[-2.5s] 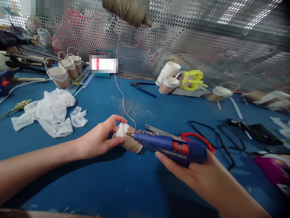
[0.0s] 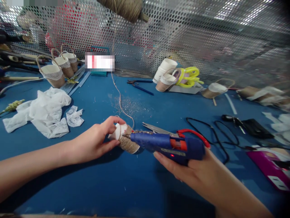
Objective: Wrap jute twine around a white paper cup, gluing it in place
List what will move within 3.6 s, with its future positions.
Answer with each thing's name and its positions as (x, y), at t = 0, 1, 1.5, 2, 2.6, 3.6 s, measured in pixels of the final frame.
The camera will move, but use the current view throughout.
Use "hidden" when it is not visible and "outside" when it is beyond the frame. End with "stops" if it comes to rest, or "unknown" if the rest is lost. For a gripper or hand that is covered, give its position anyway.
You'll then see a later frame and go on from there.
blue hot glue gun: (169, 146) (169, 143) (170, 142) (169, 142) (168, 135) (168, 145)

